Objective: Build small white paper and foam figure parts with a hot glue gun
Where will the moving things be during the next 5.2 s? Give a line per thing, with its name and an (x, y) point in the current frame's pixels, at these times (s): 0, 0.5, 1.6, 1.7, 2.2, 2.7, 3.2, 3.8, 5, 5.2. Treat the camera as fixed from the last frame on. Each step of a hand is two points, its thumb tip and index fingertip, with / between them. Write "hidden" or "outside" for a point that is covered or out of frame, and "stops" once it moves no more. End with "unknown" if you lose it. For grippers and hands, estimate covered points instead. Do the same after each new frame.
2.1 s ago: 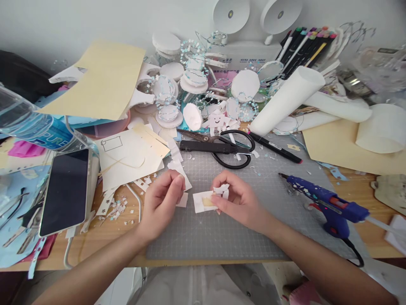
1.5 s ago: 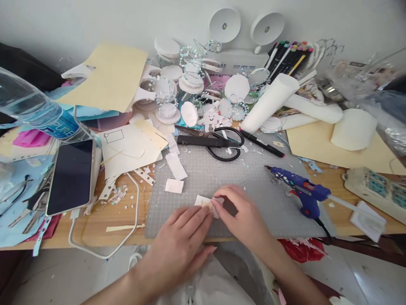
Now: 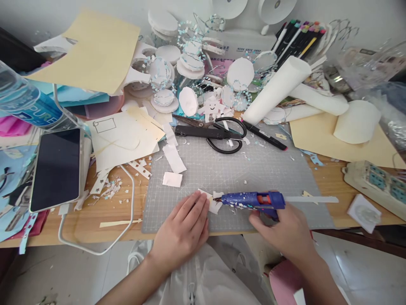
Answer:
small white paper piece with yellow patch: (211, 202) (211, 201) (211, 200) (211, 199) (211, 199) (210, 202) (210, 202) (208, 201) (210, 204) (211, 212)
blue hot glue gun: (257, 202) (256, 200) (303, 175) stops
left hand: (205, 218)/(213, 201) (205, 218)/(212, 201) (204, 218)/(210, 200) (204, 218)/(210, 200) (204, 217)/(210, 199) (204, 219)/(211, 202) (204, 219)/(211, 202) (203, 220)/(211, 202) (200, 211)/(209, 207) (206, 212)/(210, 220)
right hand: (258, 207)/(259, 205) (259, 206)/(257, 199) (288, 183)/(297, 183) (287, 181)/(297, 181) (303, 197)/(318, 193) (221, 196)/(220, 197) (221, 195)/(220, 199) (221, 202)/(219, 210) (226, 199)/(222, 202) (238, 198)/(233, 200)

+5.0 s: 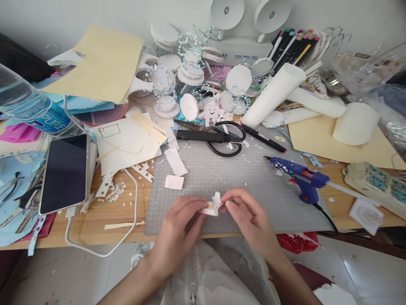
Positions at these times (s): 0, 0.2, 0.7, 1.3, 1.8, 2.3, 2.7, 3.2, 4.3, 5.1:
small white paper piece with yellow patch: (211, 206) (211, 213) (210, 218) (207, 214) (208, 216) (209, 219) (208, 232) (208, 227) (202, 188) (201, 191)
left hand: (201, 212)/(210, 208) (207, 213)/(211, 221) (207, 210)/(206, 223) (203, 206)/(202, 223) (208, 207)/(205, 224) (209, 209)/(206, 227) (212, 216)/(216, 207) (208, 218)/(210, 229) (201, 184)/(203, 189) (200, 189)/(204, 193)
right hand: (227, 201)/(222, 203) (238, 199)/(233, 201) (220, 221)/(228, 231) (216, 221)/(234, 233) (239, 207)/(237, 204) (267, 197)/(273, 220) (220, 226)/(213, 223) (233, 217)/(216, 213) (205, 186)/(209, 185) (205, 194)/(208, 189)

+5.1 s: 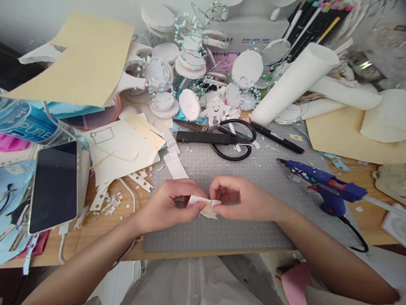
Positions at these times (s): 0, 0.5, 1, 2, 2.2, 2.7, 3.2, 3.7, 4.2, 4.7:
small white paper piece with yellow patch: (206, 207) (208, 209) (207, 210) (199, 195) (197, 198) (200, 199) (200, 197) (201, 197) (201, 199) (201, 203)
left hand: (204, 204)/(209, 208) (204, 205)/(209, 209) (205, 206)/(210, 210) (208, 199)/(201, 203) (205, 201)/(199, 206) (207, 204)/(202, 206) (210, 203)/(206, 208) (204, 190)/(199, 210) (203, 193)/(201, 211) (205, 198)/(203, 215)
right hand: (211, 210)/(214, 204) (215, 189)/(218, 206) (210, 210)/(215, 206) (216, 189)/(221, 192) (235, 174)/(237, 173) (213, 206)/(209, 210) (210, 204)/(212, 204) (212, 200)/(212, 202) (214, 205)/(219, 200) (213, 203)/(219, 190)

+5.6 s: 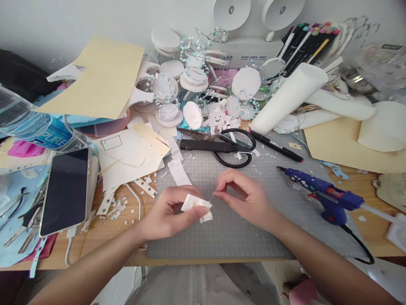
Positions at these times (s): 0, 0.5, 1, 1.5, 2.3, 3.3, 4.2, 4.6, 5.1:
small white paper piece with yellow patch: (198, 207) (199, 210) (201, 213) (200, 213) (210, 192) (211, 202) (211, 216) (211, 215) (205, 215)
left hand: (208, 209)/(203, 220) (210, 213)/(207, 223) (210, 216)/(210, 227) (210, 216)/(210, 226) (207, 197)/(213, 188) (208, 200)/(215, 184) (207, 209)/(215, 205) (210, 210)/(218, 201) (207, 205)/(212, 201)
right hand: (216, 193)/(221, 194) (216, 209)/(211, 203) (219, 205)/(223, 212) (221, 190)/(235, 208) (219, 193)/(220, 192) (218, 195)/(223, 194) (220, 207)/(218, 206) (221, 209)/(221, 207) (220, 210)/(219, 212)

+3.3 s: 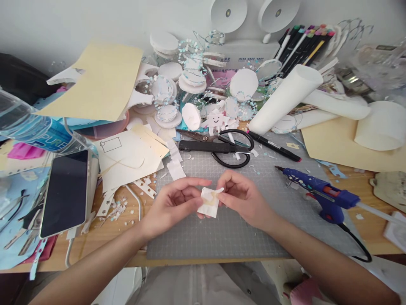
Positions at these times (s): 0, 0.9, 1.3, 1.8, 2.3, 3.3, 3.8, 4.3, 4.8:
small white paper piece with yellow patch: (209, 202) (210, 216) (210, 215) (204, 215) (204, 212) (212, 211) (214, 212) (208, 236) (212, 241)
left hand: (206, 200)/(213, 184) (205, 209)/(213, 205) (209, 210)/(217, 201) (206, 205)/(211, 201) (205, 201)/(210, 200) (205, 209)/(214, 204) (208, 212)/(214, 209) (204, 234)/(203, 210) (201, 236)/(207, 217)
right hand: (216, 195)/(221, 194) (219, 206)/(216, 206) (220, 208)/(219, 207) (219, 210)/(218, 212) (214, 208)/(217, 207) (218, 205)/(225, 202) (215, 199)/(220, 196) (214, 234)/(213, 223) (219, 247)/(222, 242)

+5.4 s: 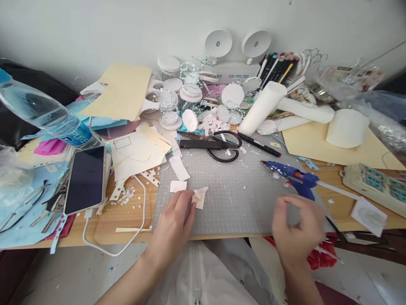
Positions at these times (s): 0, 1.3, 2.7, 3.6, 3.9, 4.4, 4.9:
blue hot glue gun: (297, 179) (249, 187) (307, 179) (266, 189) (262, 192) (264, 186) (256, 200)
tiny white paper scrap: hidden hidden hidden (235, 204) (229, 219) hidden hidden
left hand: (192, 204)/(196, 195) (201, 222)/(205, 204) (199, 196)/(200, 189) (244, 211)/(238, 201) (225, 208)/(223, 213) (182, 180)/(184, 172) (225, 213)/(222, 226)
right hand: (279, 201)/(280, 200) (242, 194)/(248, 191) (285, 191)/(282, 193) (244, 205)/(251, 205) (240, 208)/(247, 209) (242, 200)/(249, 203) (232, 210)/(236, 212)

